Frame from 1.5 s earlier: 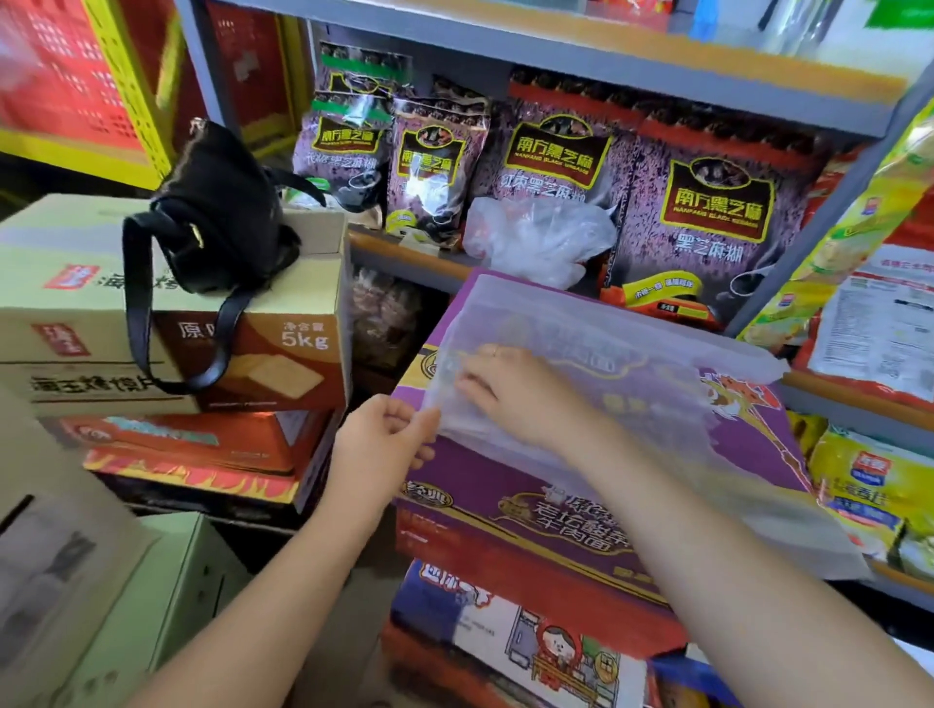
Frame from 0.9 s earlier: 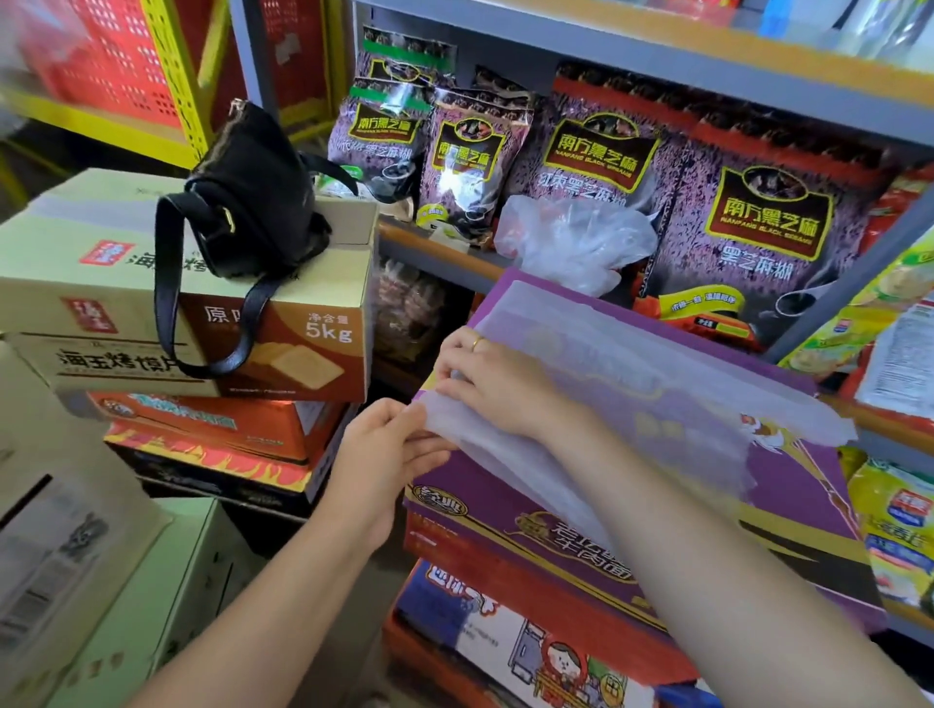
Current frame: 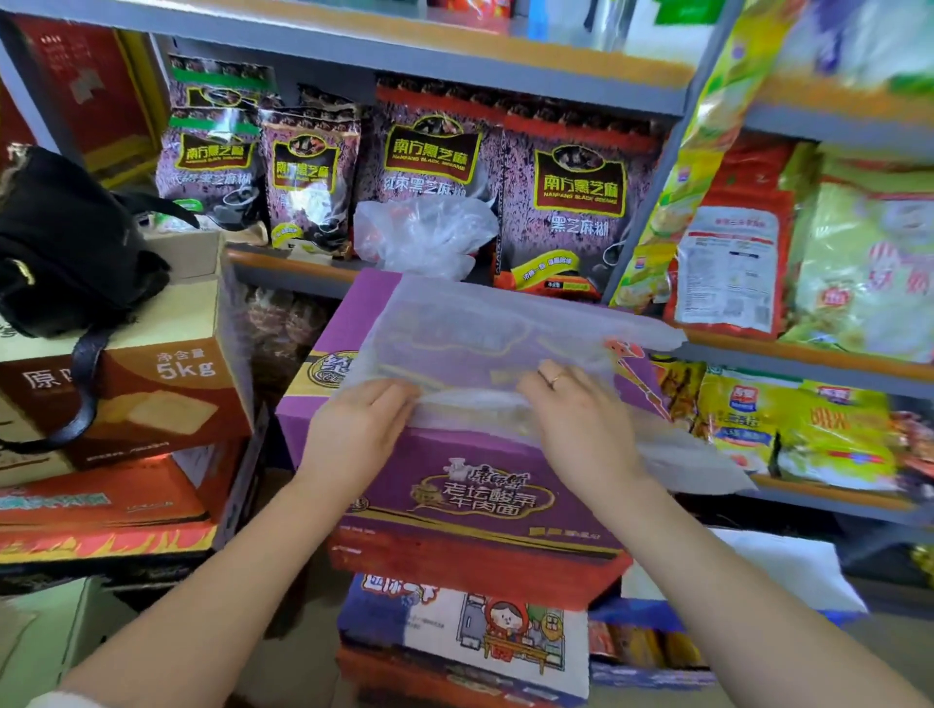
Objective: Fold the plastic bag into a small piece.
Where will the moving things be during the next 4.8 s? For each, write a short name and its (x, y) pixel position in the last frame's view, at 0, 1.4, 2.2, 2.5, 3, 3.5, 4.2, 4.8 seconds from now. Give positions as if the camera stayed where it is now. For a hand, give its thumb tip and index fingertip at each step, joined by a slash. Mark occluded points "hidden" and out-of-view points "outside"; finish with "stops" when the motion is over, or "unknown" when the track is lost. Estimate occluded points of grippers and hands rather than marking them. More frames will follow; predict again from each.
translucent white plastic bag: (511, 365) (465, 333) (478, 335) (489, 337) (494, 343) (489, 354) (460, 339) (457, 362)
left hand: (410, 399)/(410, 399) (385, 369)/(398, 373) (549, 393)/(526, 333) (535, 397)/(520, 341) (459, 395)/(443, 329) (434, 316)/(431, 281) (367, 434)/(413, 369) (369, 316)/(378, 335)
right hand: (556, 434)/(540, 410) (519, 392)/(500, 390) (688, 411)/(670, 407) (676, 401)/(651, 392) (551, 388)/(575, 350) (438, 315)/(450, 287) (428, 408)/(447, 358) (493, 334)/(518, 345)

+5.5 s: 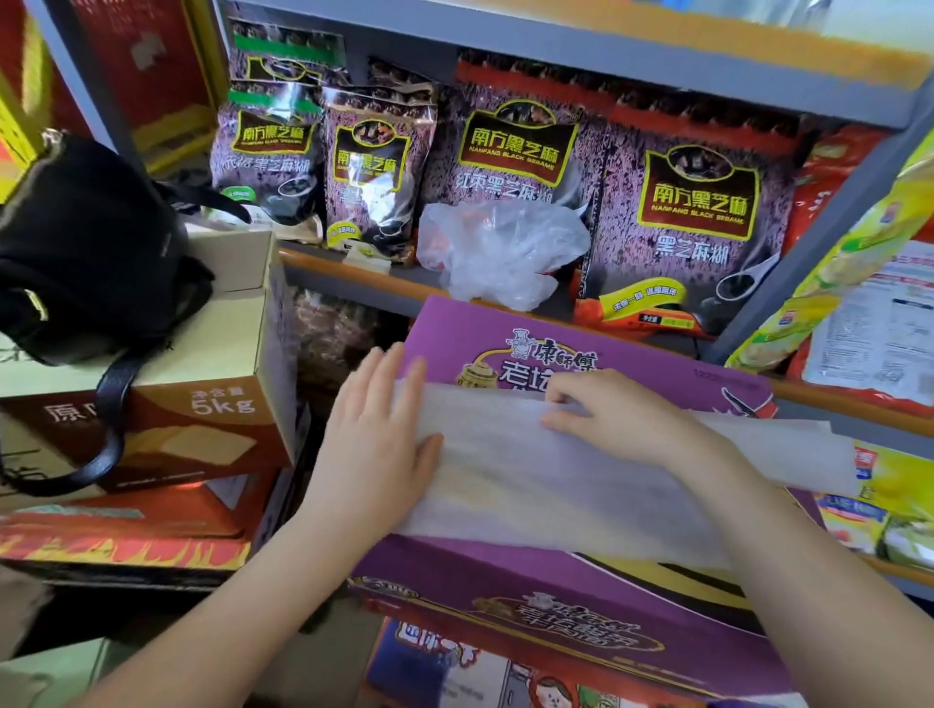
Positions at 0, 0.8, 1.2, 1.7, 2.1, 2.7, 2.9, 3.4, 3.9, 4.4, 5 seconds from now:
translucent white plastic bag: (569, 479) (605, 469) (593, 462) (581, 453) (584, 457) (593, 463) (581, 456) (596, 460) (587, 448) (650, 501) (700, 569)
left hand: (433, 432)/(412, 383) (540, 450)/(511, 381) (549, 486)/(534, 379) (673, 491)/(647, 409) (690, 559)/(646, 412) (571, 478)/(554, 391) (551, 471)/(536, 389) (580, 475)/(557, 398) (713, 567)/(676, 455) (712, 687)/(687, 537) (679, 629)/(674, 607)
right hand: (537, 416)/(555, 416) (582, 389)/(588, 398) (599, 400)/(595, 384) (654, 414)/(670, 411) (805, 458)/(823, 442) (647, 446)/(662, 404) (668, 450)/(692, 412) (705, 451)/(728, 424) (791, 483)/(798, 501) (908, 572)/(909, 605) (842, 542)/(801, 537)

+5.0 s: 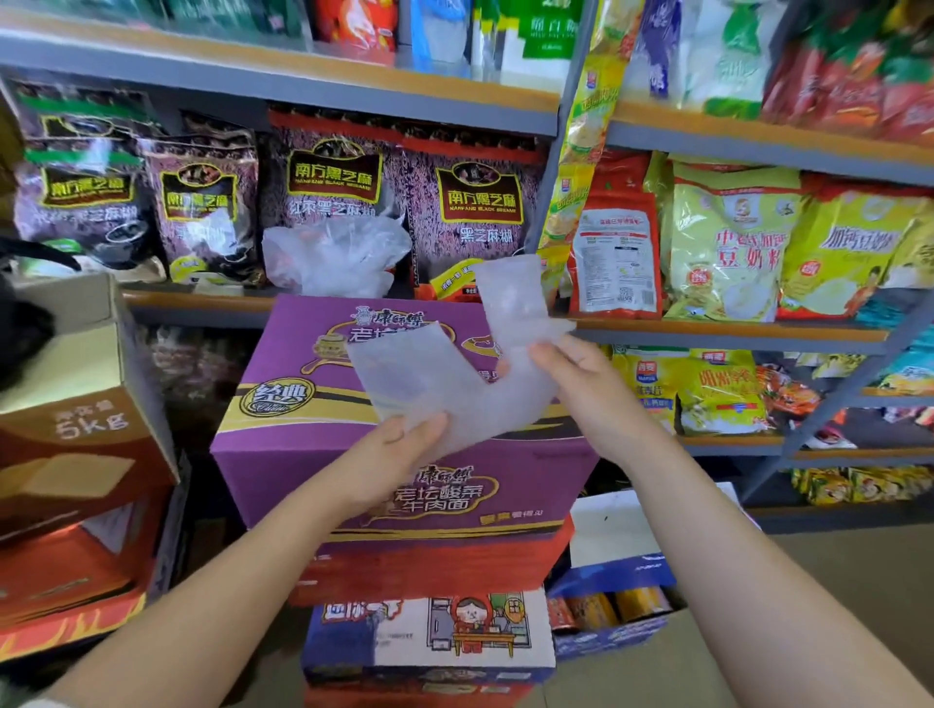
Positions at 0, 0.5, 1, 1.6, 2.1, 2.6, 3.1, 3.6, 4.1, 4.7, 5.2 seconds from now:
translucent white plastic bag: (467, 382) (435, 388) (440, 380) (437, 383) (434, 389) (423, 393) (440, 362) (434, 378) (427, 359) (430, 369) (430, 375)
left hand: (461, 417)/(468, 419) (397, 377)/(391, 385) (417, 358)/(420, 319) (461, 352)/(466, 322) (461, 359)/(468, 325) (458, 375)/(469, 326) (453, 398)/(445, 347) (456, 418)/(411, 338) (458, 418)/(411, 340) (423, 445)/(409, 398) (413, 439)/(403, 407)
right hand: (527, 342)/(502, 341) (451, 332)/(466, 351) (460, 332)/(476, 345) (467, 366)/(480, 384) (486, 389)/(509, 419) (458, 397)/(447, 355) (446, 405)/(470, 364) (434, 350)/(445, 317) (435, 362)/(437, 325) (449, 413)/(448, 375) (461, 421)/(471, 408)

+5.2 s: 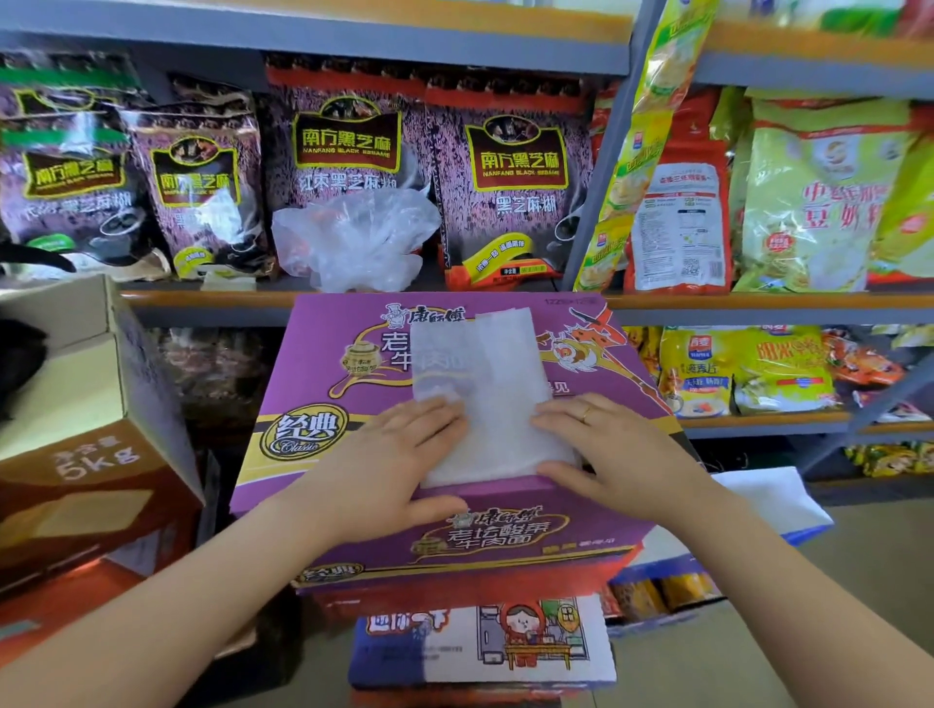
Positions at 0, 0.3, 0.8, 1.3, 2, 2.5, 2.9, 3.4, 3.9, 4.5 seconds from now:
translucent white plastic bag: (485, 397) (481, 388) (515, 403) (510, 404) (507, 403) (474, 395) (483, 394) (499, 401) (481, 398) (535, 475)
left hand: (472, 485)/(452, 432) (468, 495)/(467, 394) (461, 398)/(437, 454) (464, 376)/(441, 371) (480, 410)/(446, 391) (485, 416)/(466, 356) (502, 406)/(460, 348) (503, 411)/(489, 347) (480, 436)/(467, 351) (493, 515)/(501, 462)
right hand: (530, 459)/(534, 431) (562, 424)/(546, 416) (554, 415)/(548, 401) (551, 360)/(555, 377) (531, 355)/(536, 368) (468, 383)/(477, 349) (506, 382)/(510, 340) (519, 379)/(521, 340) (500, 407)/(507, 355) (569, 514)/(532, 449)

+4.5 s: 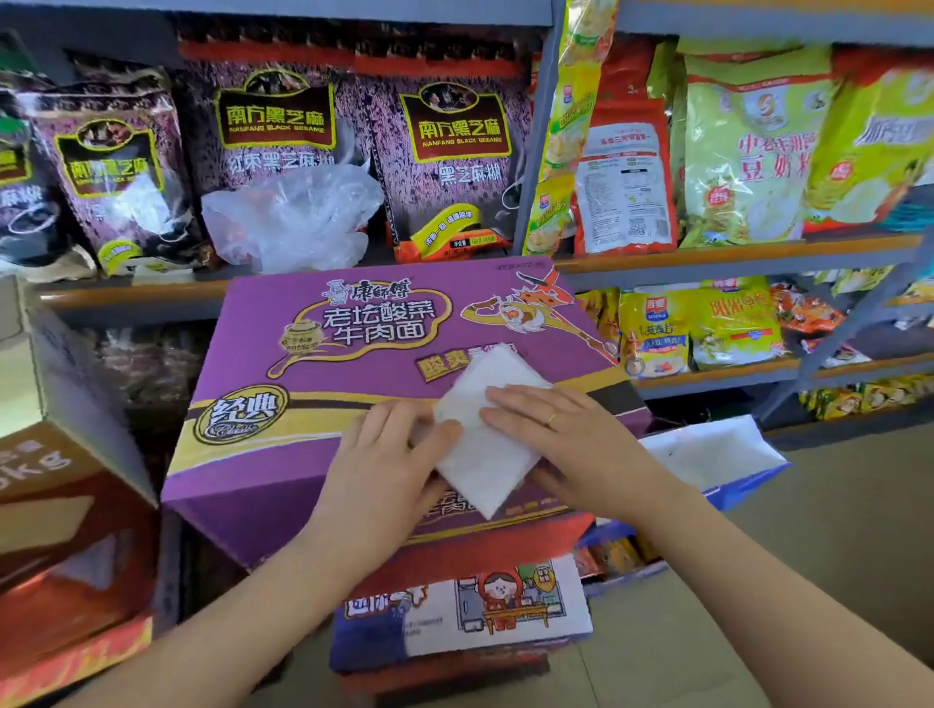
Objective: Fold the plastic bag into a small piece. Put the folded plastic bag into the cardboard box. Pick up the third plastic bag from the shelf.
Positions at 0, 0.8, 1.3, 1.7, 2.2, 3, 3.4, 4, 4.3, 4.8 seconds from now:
translucent white plastic bag: (486, 435) (792, 375) (645, 473) (640, 489) hidden hidden hidden hidden hidden hidden
crumpled translucent plastic bag: (292, 217) (292, 217) (292, 217) (292, 217) (292, 217) (292, 217) (300, 235) (319, 173) (338, 252) (421, 335)
left hand: (446, 479)/(450, 425) (691, 453)/(684, 445) (612, 438)/(604, 434) (619, 446)/(607, 444) (705, 402)/(686, 397) (298, 260)/(288, 250) (252, 252)/(247, 256) (317, 192)/(291, 132) (356, 195)/(346, 177) (358, 265)/(382, 251)
right hand: (524, 471)/(482, 410) (813, 378)/(812, 370) (659, 461)/(656, 462) (653, 470)/(656, 473) (726, 366)/(730, 377) (414, 235)/(420, 241) (339, 197)/(341, 154) (378, 138)/(376, 145) (410, 185)/(394, 174) (453, 236)/(454, 234)

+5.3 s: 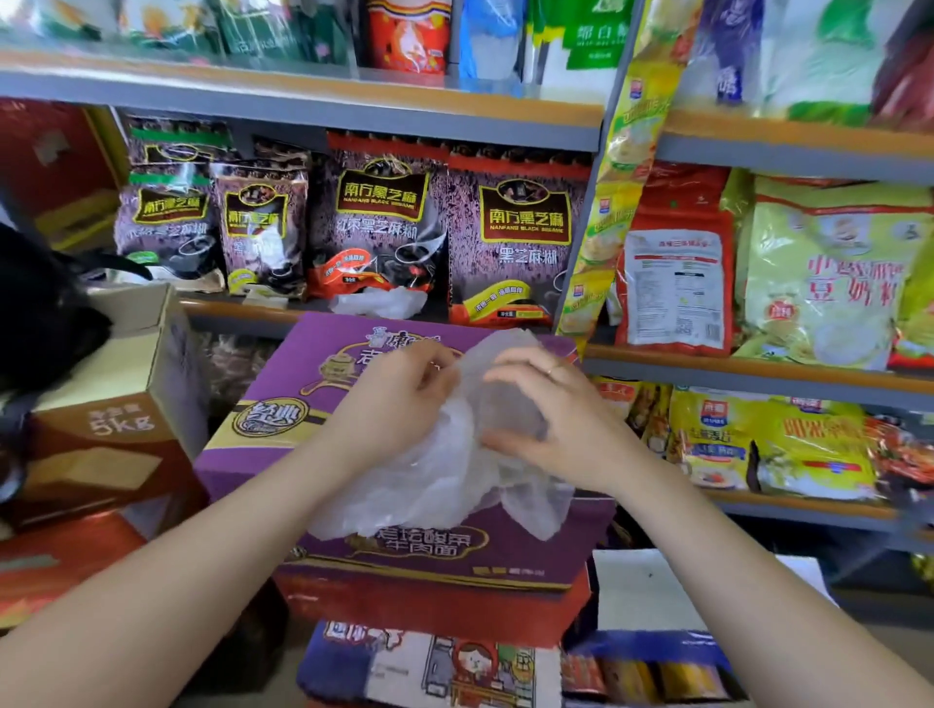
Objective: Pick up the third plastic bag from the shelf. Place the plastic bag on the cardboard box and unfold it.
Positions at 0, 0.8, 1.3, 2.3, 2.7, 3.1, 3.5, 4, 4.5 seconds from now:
crumpled translucent plastic bag: (452, 445) (552, 563) (568, 644) (558, 644) (567, 664) (515, 623) (498, 564) (546, 591) (531, 602)
left hand: (453, 365)/(458, 380) (487, 472)/(503, 484) (507, 529)/(477, 458) (550, 522)/(490, 578) (574, 513)/(580, 511) (450, 426)/(436, 453) (413, 389)/(403, 409) (534, 491)/(510, 434) (519, 527)/(503, 532)
right hand: (476, 433)/(480, 377) (592, 484)/(584, 497) (592, 509)/(606, 511) (600, 461)/(605, 507) (555, 478)/(593, 535) (606, 514)/(589, 502) (599, 525)/(567, 495) (626, 435)/(626, 439) (654, 476)/(663, 484)

